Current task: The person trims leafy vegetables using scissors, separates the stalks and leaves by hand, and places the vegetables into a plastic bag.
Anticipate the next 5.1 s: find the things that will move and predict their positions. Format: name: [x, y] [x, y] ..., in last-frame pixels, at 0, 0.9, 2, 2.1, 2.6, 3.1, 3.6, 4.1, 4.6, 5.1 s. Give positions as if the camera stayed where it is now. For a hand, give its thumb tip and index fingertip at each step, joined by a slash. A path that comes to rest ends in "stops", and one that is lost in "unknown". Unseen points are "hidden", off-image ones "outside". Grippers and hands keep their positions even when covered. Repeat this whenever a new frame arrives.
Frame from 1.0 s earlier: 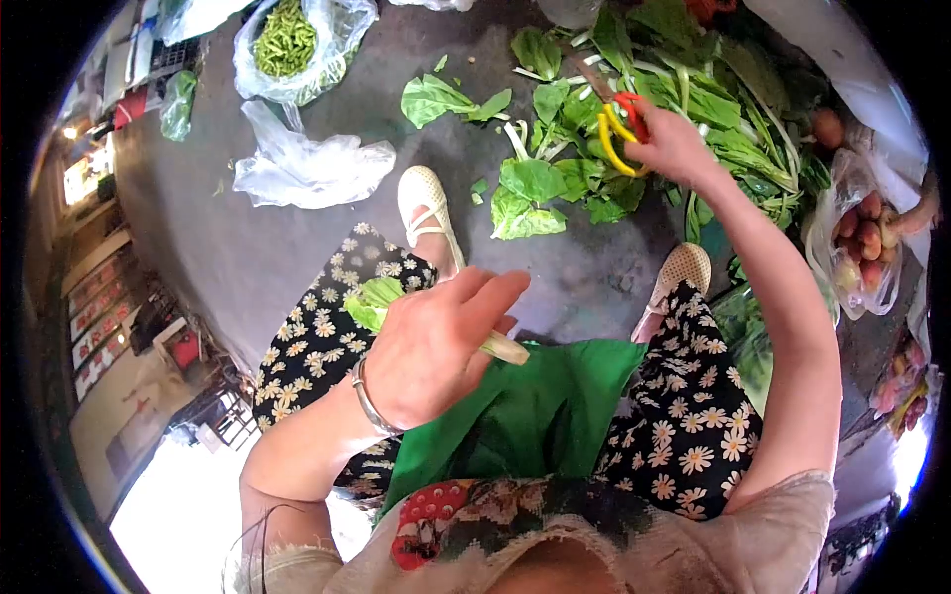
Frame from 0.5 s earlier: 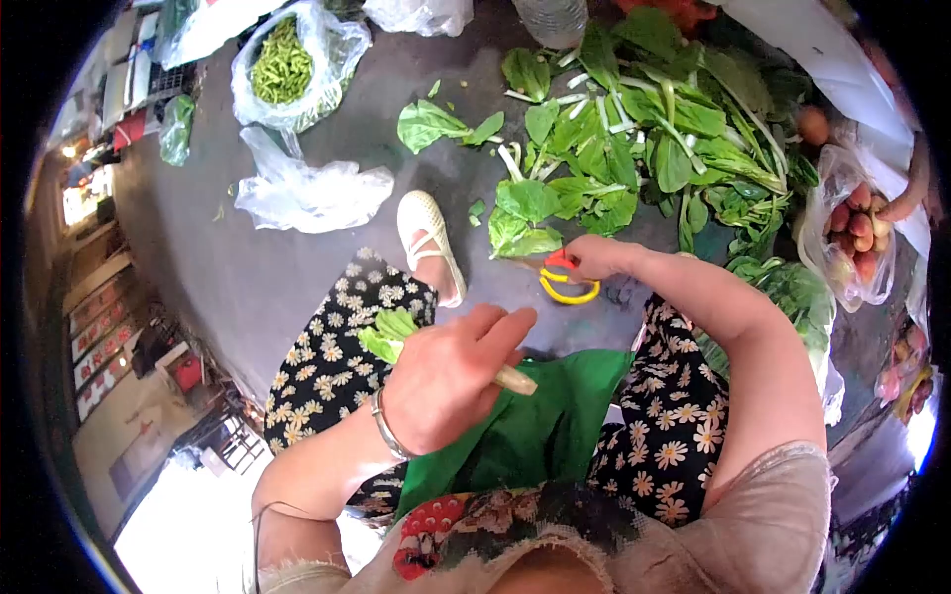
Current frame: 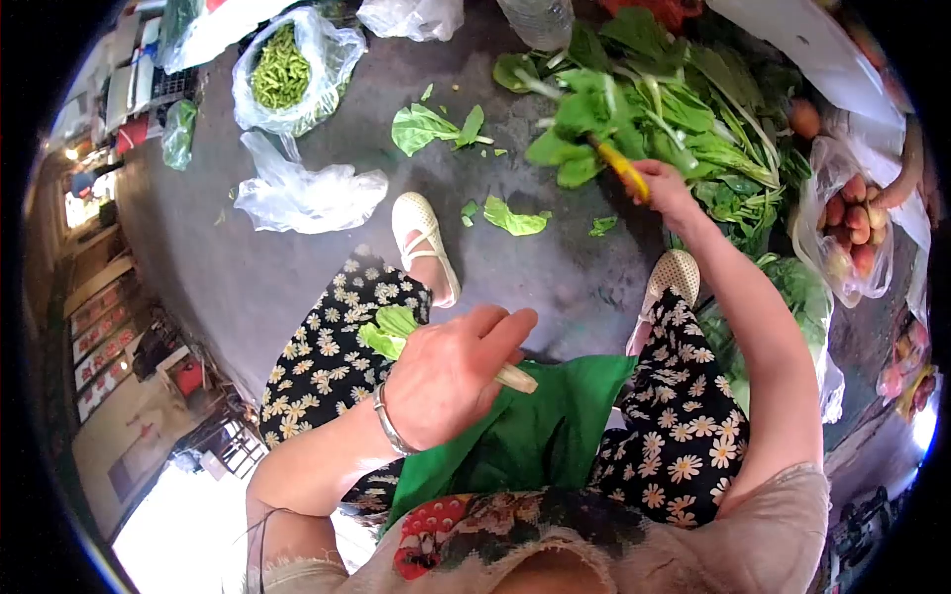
red and yellow scissors: [615, 162] [466, 152] [558, 238] [597, 189] [572, 263] [526, 266] [619, 167] [649, 171] [632, 222] [579, 207]
leafy green with white stalk: [413, 343] [399, 352] [442, 362] [435, 362] [429, 365] [424, 365] [415, 364] [415, 327] [424, 259] [431, 269]
pale green leaf scrap: [514, 220] [514, 220] [515, 204] [561, 153] hidden hidden hidden hidden hidden hidden
broad green leaf scrap: [423, 129] [425, 102] hidden hidden hidden hidden hidden hidden hidden hidden
bunch of green leaf trimmings: [587, 126] [626, 126] stops
left hand: [508, 364]/[528, 316] [482, 400]/[513, 340] [523, 409]/[549, 366] [519, 410]/[548, 362] [507, 412]/[538, 365] [506, 420]/[533, 361] [494, 409]/[523, 361] [497, 344]/[530, 304] [469, 241]/[482, 199] [424, 202]/[447, 173]
right hand: [628, 169]/[622, 170] [484, 167]/[485, 167] [572, 253]/[570, 249] [597, 209]/[599, 210] [592, 274]/[587, 269] [545, 279]/[544, 273] [613, 188]/[610, 182] [647, 191]/[651, 188] [652, 238]/[647, 226] [585, 229]/[575, 179]

